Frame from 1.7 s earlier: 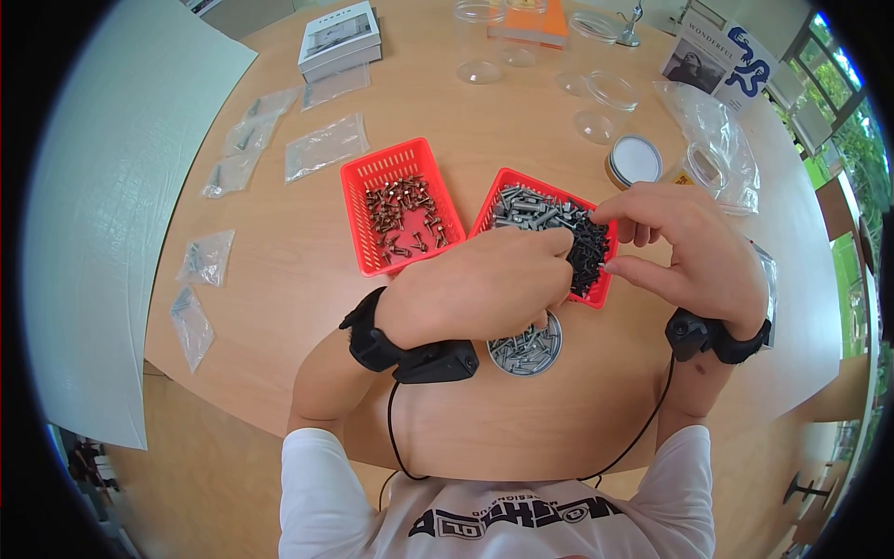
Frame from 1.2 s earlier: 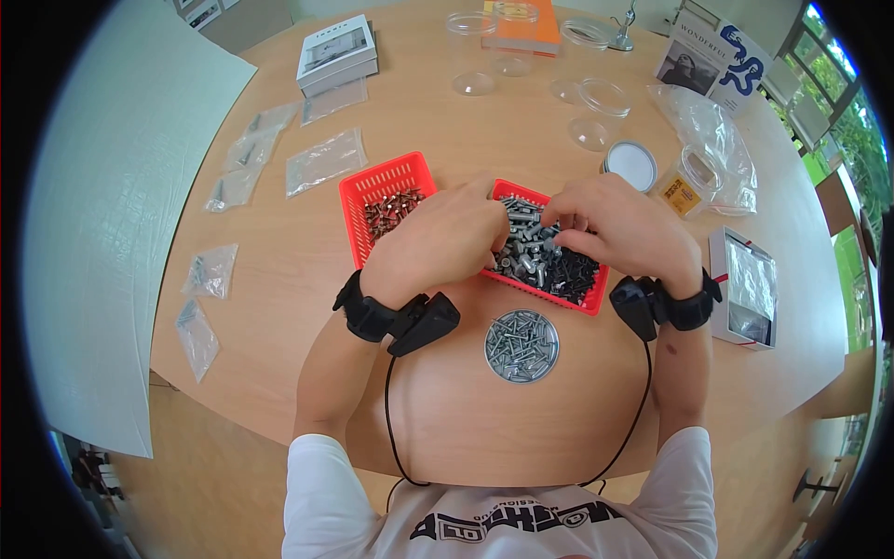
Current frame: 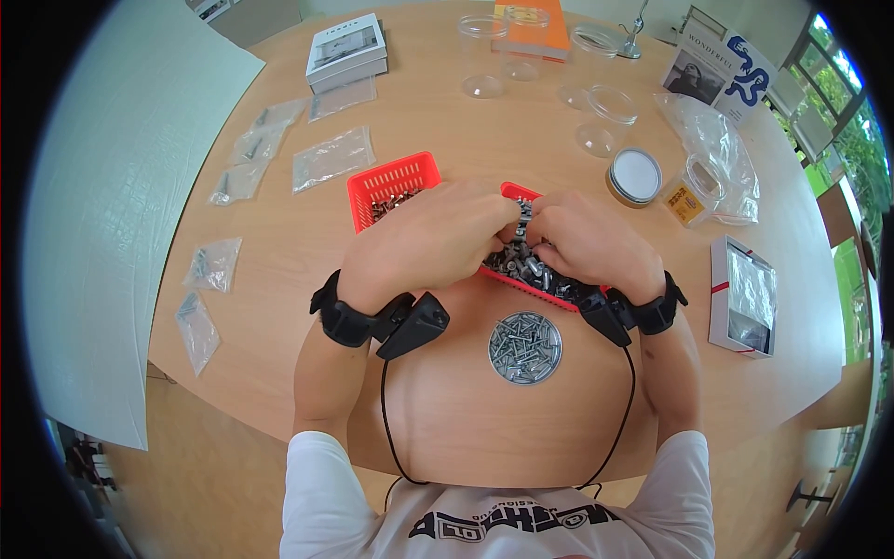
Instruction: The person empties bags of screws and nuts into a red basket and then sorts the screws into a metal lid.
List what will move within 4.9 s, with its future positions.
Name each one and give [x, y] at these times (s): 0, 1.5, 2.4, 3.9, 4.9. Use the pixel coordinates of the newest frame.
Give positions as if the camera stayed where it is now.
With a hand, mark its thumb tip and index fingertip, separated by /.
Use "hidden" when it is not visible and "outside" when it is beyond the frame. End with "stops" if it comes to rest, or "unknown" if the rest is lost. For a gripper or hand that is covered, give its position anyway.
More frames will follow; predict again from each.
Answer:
left hand: [487, 240]/[490, 238] [491, 261]/[485, 251] [506, 278]/[501, 271] [491, 241]/[493, 231] [510, 223]/[506, 209]
right hand: [547, 243]/[541, 241] [544, 240]/[534, 229] [543, 234]/[537, 229] [545, 232]/[534, 219] [576, 221]/[570, 206]

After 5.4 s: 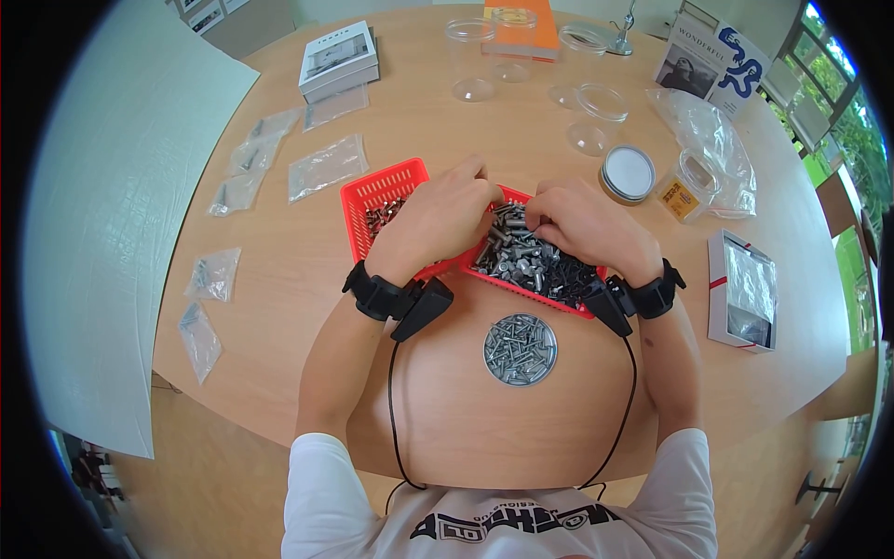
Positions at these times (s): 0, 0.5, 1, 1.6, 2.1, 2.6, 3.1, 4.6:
small silver screw: hidden hidden hidden hidden hidden hidden [552, 229] [566, 315]
left hand: [483, 217]/[493, 202] [488, 218]/[494, 206] [488, 208]/[492, 197] [496, 252]/[507, 240] [492, 216]/[499, 196] [496, 208]/[489, 201] [496, 249]/[491, 237] [489, 335]/[499, 332]
right hand: [539, 224]/[541, 226] [541, 236]/[534, 230] [536, 239]/[533, 235] [537, 234]/[526, 234] [545, 240]/[531, 236] [541, 243]/[526, 240] [566, 233]/[562, 221] [579, 315]/[575, 304]

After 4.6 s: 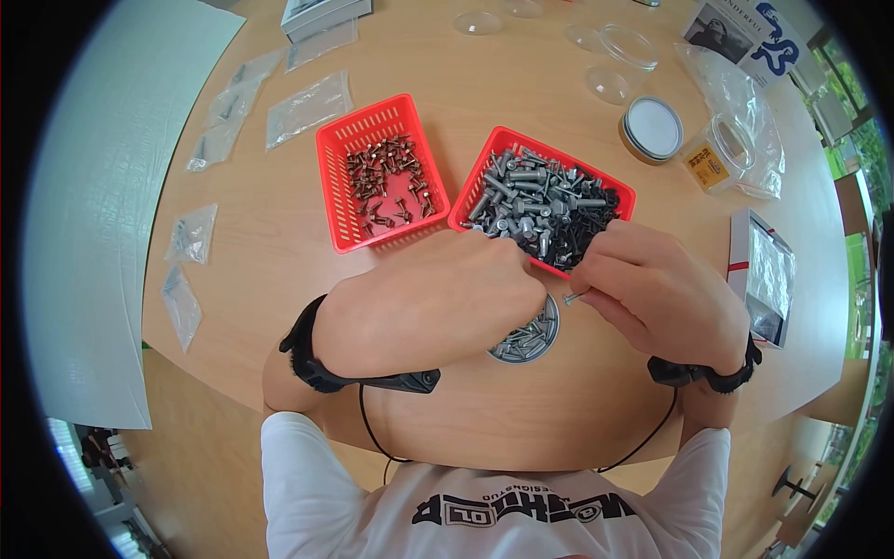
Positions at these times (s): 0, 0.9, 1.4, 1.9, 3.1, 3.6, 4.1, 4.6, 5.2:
small silver screw: hidden hidden hidden hidden hidden hidden hidden [539, 146] [581, 234]
left hand: [480, 312]/[491, 307] [476, 314]/[494, 294] [484, 140]/[497, 129] [496, 153]/[509, 145] [483, 169]/[494, 159] [479, 169]/[500, 147] [484, 166]/[498, 148] [488, 171]/[492, 166] [484, 201]/[485, 180]
right hand: [590, 297]/[587, 285] [612, 281]/[599, 253] [614, 177]/[604, 162] [553, 162]/[533, 147] [547, 166]/[527, 155] [547, 168]/[533, 154] [548, 164]/[541, 153] [551, 151]/[545, 137] [592, 246]/[584, 228]

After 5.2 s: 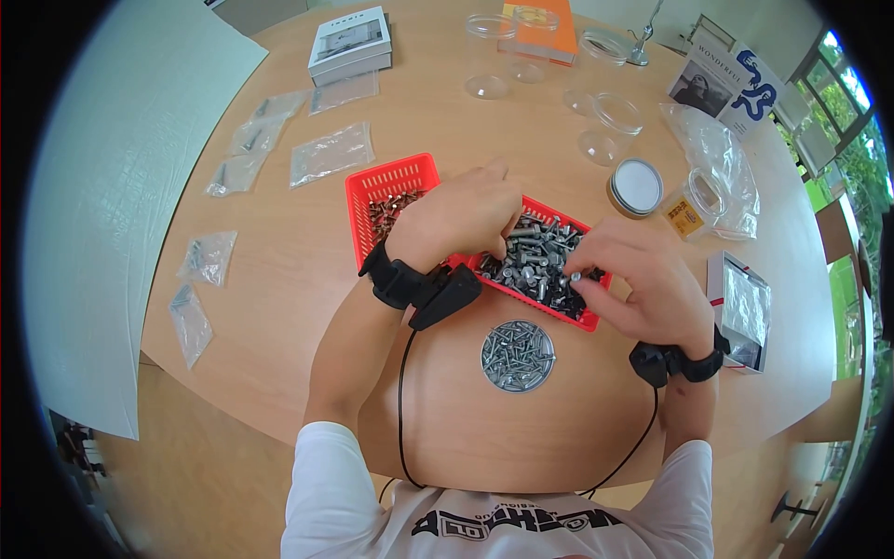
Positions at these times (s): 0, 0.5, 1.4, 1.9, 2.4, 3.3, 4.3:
small silver screw: hidden hidden hidden hidden [551, 228] [556, 232] [568, 214]
left hand: [494, 252]/[495, 234] [501, 228]/[506, 221] [527, 339]/[525, 333] [511, 203]/[513, 192] [523, 205]/[524, 200] [523, 202]/[523, 198] [506, 206]/[514, 199]
right hand: [584, 286]/[578, 272] [551, 360]/[535, 353] [606, 316]/[597, 284] [599, 224]/[591, 211] [567, 225]/[556, 223] [570, 227]/[565, 225] [575, 219]/[577, 212]

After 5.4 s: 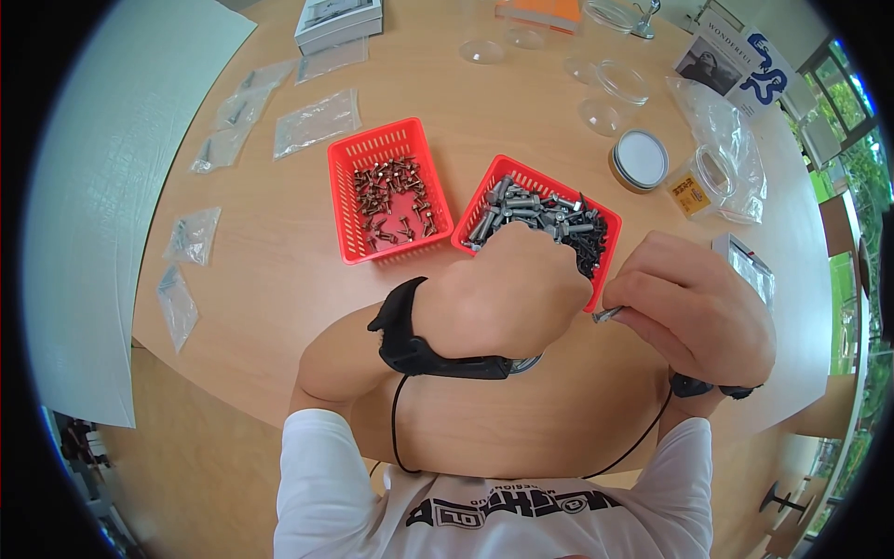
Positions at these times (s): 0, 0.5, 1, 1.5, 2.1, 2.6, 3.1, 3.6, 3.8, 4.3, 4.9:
small silver screw: [606, 313] [605, 311] [611, 312] [558, 332] hidden hidden hidden hidden hidden hidden hidden
left hand: [540, 306]/[536, 304] [548, 313]/[538, 310] [553, 306]/[543, 303] [500, 245]/[495, 240] [485, 238]/[490, 219] [481, 233]/[491, 204] [502, 191]/[508, 174] [506, 182]/[515, 177] [507, 183]/[516, 179] [500, 166]/[497, 163] [494, 155]/[491, 154]
right hand: [626, 318]/[619, 302] [627, 315]/[616, 298] [632, 313]/[623, 298] [590, 334]/[587, 326] [546, 341]/[543, 339] [543, 330]/[520, 319] [595, 192]/[581, 175] [567, 198]/[556, 191] [561, 195]/[548, 187] [547, 199]/[529, 184] [565, 193]/[554, 184]

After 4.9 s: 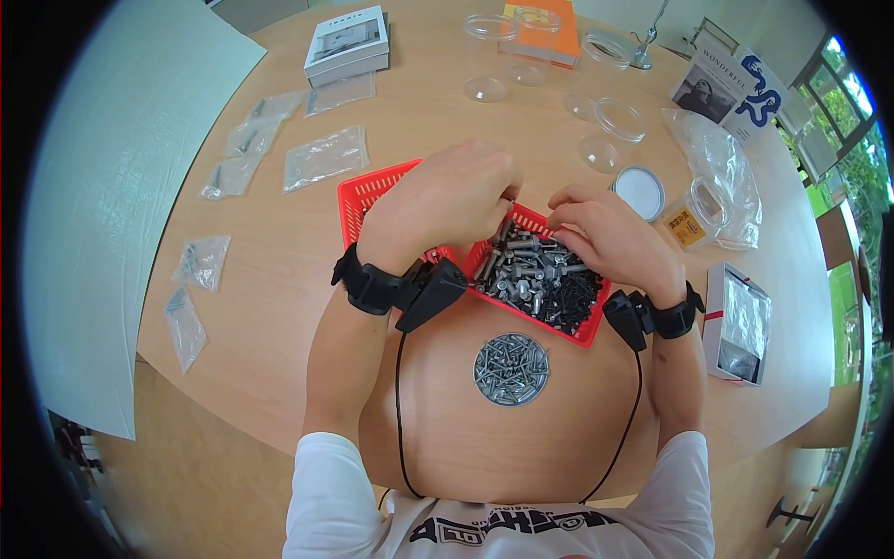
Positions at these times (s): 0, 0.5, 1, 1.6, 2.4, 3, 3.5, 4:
small silver screw: hidden hidden hidden hidden hidden hidden [555, 243] [538, 331]
left hand: [497, 201]/[494, 200] [495, 202]/[496, 201] [497, 198]/[501, 199] [536, 250]/[539, 246] [538, 250]/[546, 243] [535, 251]/[540, 245] [536, 242]/[539, 233] [518, 318]/[520, 311]
right hand: [564, 236]/[554, 226] [568, 251]/[566, 244] [576, 246]/[571, 236] [601, 237]/[592, 236] [583, 258]/[576, 253] [594, 243]/[598, 240] [601, 238]/[607, 238] [609, 244]/[617, 241]

